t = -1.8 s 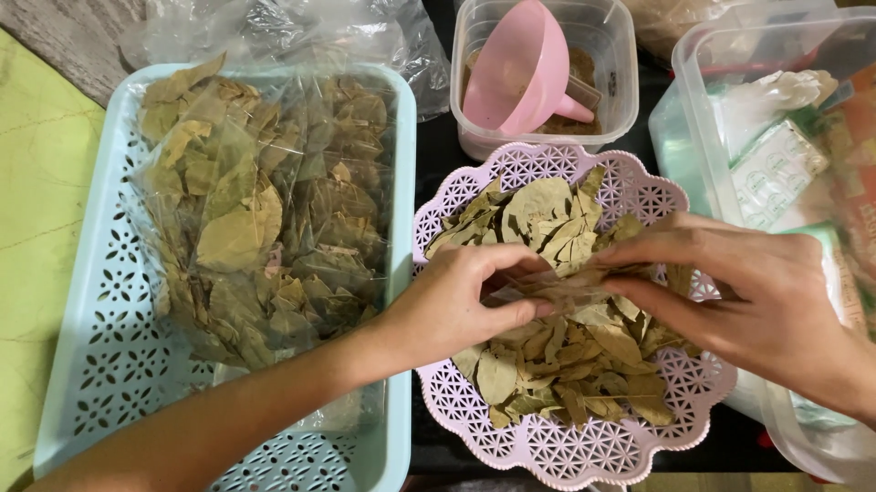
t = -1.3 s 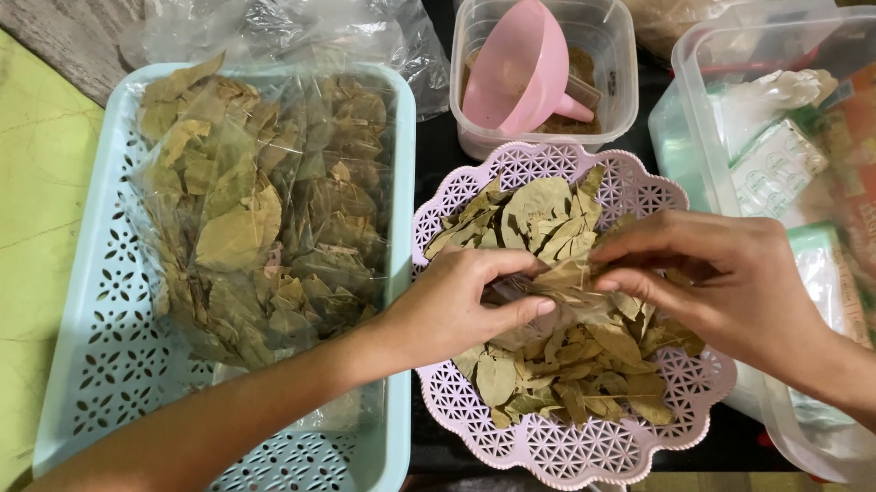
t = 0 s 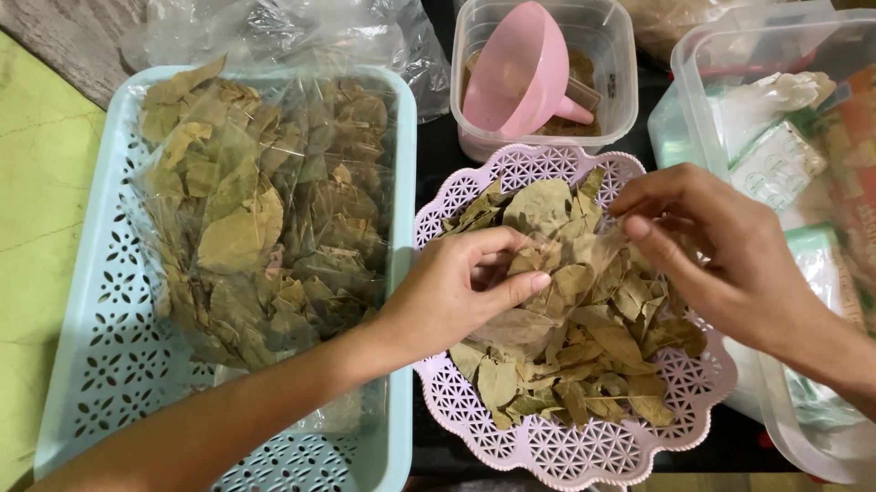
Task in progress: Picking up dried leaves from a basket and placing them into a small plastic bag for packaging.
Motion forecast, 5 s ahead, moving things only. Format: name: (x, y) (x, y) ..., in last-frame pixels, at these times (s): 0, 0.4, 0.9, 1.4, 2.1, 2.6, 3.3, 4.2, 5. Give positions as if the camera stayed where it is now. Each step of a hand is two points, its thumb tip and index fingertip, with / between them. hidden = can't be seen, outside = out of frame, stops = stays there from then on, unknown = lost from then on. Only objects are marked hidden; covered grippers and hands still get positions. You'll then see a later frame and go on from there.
narrow dried bay leaf: hidden hidden hidden (605, 211) (634, 231) (619, 230) (644, 216) (574, 276) (568, 274)
left hand: (544, 284)/(543, 273) (547, 283)/(539, 278) (545, 285)/(543, 274) (548, 296)/(551, 273) (547, 295)/(553, 274) (545, 296)/(549, 278) (546, 295)/(547, 273) (543, 304)/(550, 293) (545, 297)/(543, 290)
right hand: (635, 227)/(624, 206) (578, 343)/(554, 326) (586, 330)/(572, 305) (637, 223)/(613, 207) (679, 201)/(657, 198) (700, 205)/(660, 210) (706, 182)/(683, 187) (618, 280)/(594, 263) (619, 275)/(606, 261)

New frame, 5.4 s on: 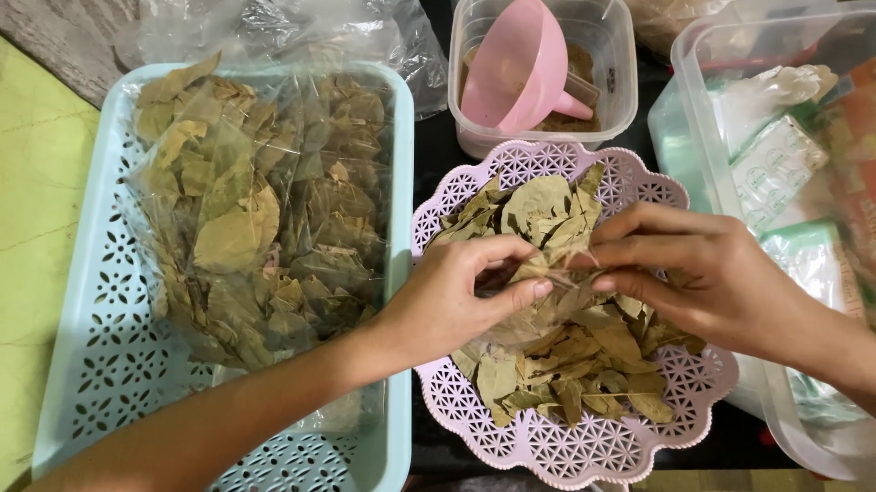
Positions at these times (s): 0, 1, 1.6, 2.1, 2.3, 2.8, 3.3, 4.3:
small clear plastic bag: (542, 303) (535, 300) (552, 290) (547, 297) (545, 296) (422, 258) (327, 299) (337, 293)
left hand: (540, 295)/(542, 287) (541, 293)/(544, 280) (540, 277)/(540, 265) (536, 284)/(538, 263) (530, 282)/(535, 259) (397, 240)/(402, 214) (315, 307)/(313, 295) (335, 325)/(354, 272)
right hand: (601, 291)/(575, 259) (588, 311)/(564, 298) (621, 272)/(620, 257) (625, 213)/(600, 223) (593, 234)/(573, 225) (585, 258)/(564, 243) (586, 266)/(567, 265) (579, 292)/(560, 276)

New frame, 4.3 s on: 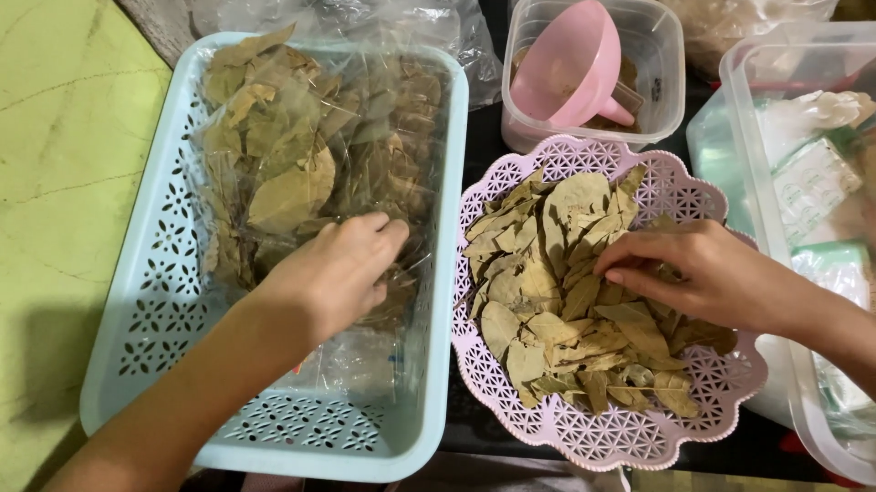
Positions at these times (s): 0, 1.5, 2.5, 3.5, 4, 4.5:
small clear plastic bag: (376, 267) (377, 247) stops
small clear plastic bag: hidden hidden hidden hidden (508, 316) (562, 305)
left hand: (374, 296)/(394, 247) (348, 330)/(365, 349) (343, 322)/(357, 345) (418, 395)/(392, 394) (498, 345)/(483, 369) (586, 282)/(571, 298)

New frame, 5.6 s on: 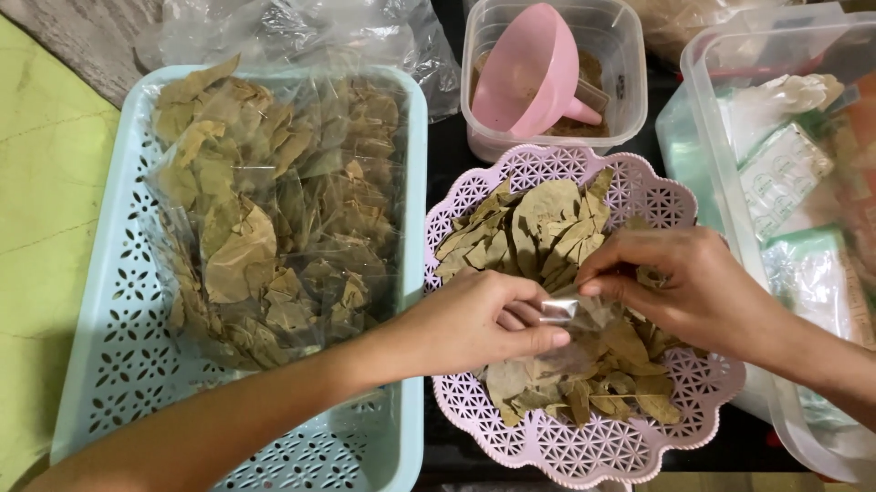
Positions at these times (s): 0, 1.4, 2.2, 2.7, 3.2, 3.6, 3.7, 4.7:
small clear plastic bag: (554, 335) (561, 319) (555, 325) (566, 333) (567, 361) (573, 344) (574, 342) (563, 324)
broad pale dried bay leaf: hidden hidden hidden hidden hidden (586, 247) (589, 241) (623, 246)
left hand: (563, 345)/(556, 332) (563, 316)/(556, 309) (561, 324)/(548, 310) (561, 340)/(548, 323) (559, 369)/(553, 349) (561, 349)/(554, 332) (563, 348)/(552, 331) (561, 326)/(552, 311)
right hand: (592, 294)/(582, 283) (593, 323)/(570, 256) (603, 319)/(596, 305) (632, 249)/(593, 255) (595, 283)/(565, 234) (615, 250)/(603, 234) (620, 245)/(608, 228) (652, 261)/(662, 175)

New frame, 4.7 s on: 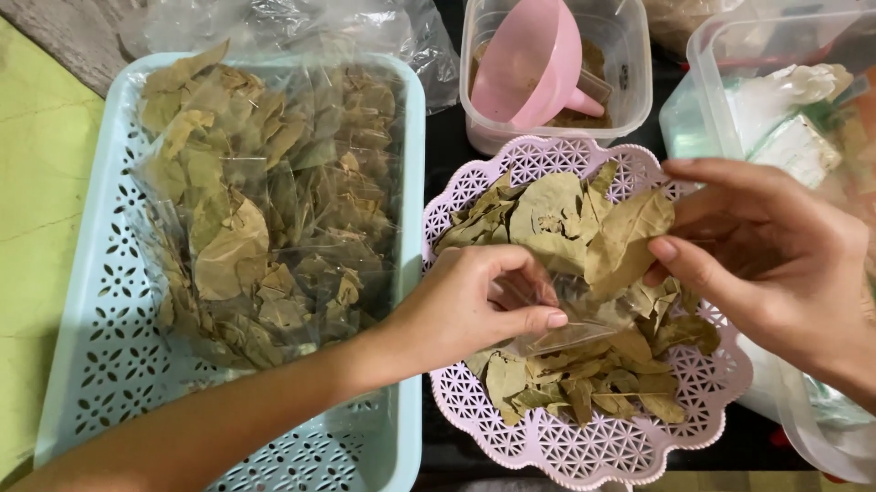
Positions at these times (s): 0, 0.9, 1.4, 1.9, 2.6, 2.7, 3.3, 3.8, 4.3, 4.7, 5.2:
small clear plastic bag: (564, 321) (552, 310) (560, 307) (561, 304) (559, 310) (558, 310) (555, 309) stops
broad pale dried bay leaf: (627, 241) (548, 326) hidden hidden hidden hidden hidden hidden hidden hidden hidden
pointed olive dried bay leaf: hidden (559, 246) (601, 203) (674, 228) (591, 273) (583, 275) hidden hidden hidden hidden hidden
long yellowish dried bay leaf: hidden hidden hidden hidden hidden hidden hidden hidden (624, 202) (639, 205) (640, 242)
left hand: (562, 324)/(553, 308) (553, 306)/(553, 296) (561, 312)/(552, 302) (550, 309)/(553, 290) (556, 310)/(553, 297) (558, 309)/(557, 298) (553, 306)/(553, 295) (551, 305)/(551, 294) (556, 311)/(555, 298) (551, 307)/(553, 296) (552, 305)/(553, 294)
right hand: (656, 256)/(668, 167) (602, 269)/(586, 257) (649, 233)/(622, 226) (717, 247)/(717, 197) (630, 284)/(636, 245) (629, 286)/(619, 253) (614, 275)/(581, 262) (608, 275)/(597, 254) (670, 208)/(659, 196) (672, 228)/(701, 166) (670, 252)/(679, 182)

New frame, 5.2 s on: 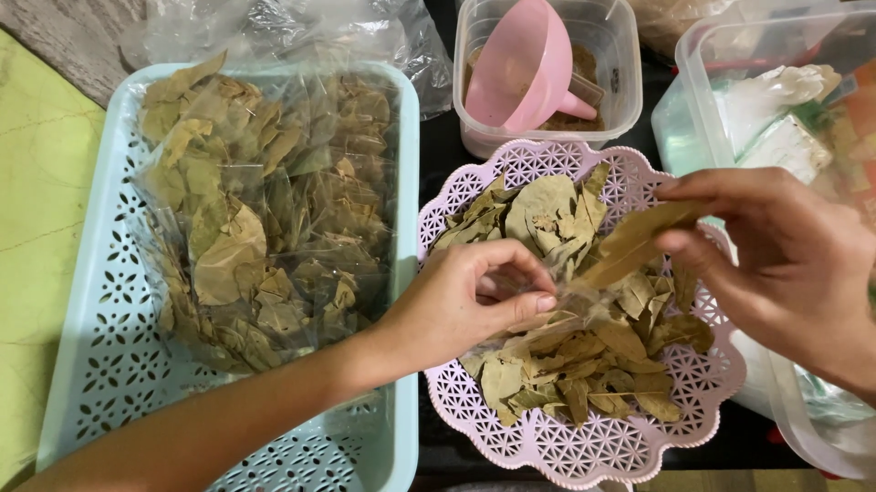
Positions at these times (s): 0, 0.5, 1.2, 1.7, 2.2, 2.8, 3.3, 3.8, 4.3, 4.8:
long yellowish dried bay leaf: (634, 243) (581, 274) hidden hidden hidden hidden hidden hidden hidden hidden
slim dried bay leaf: hidden hidden hidden hidden (636, 230) (587, 267) hidden hidden hidden hidden
right hand: (664, 253)/(671, 184) (624, 280)/(620, 238) (642, 238)/(600, 232) (621, 277)/(600, 252) (673, 232)/(700, 174) (623, 286)/(637, 225) (591, 314)/(560, 295) (603, 285)/(585, 264) (609, 290)/(619, 288) (665, 230)/(636, 224)

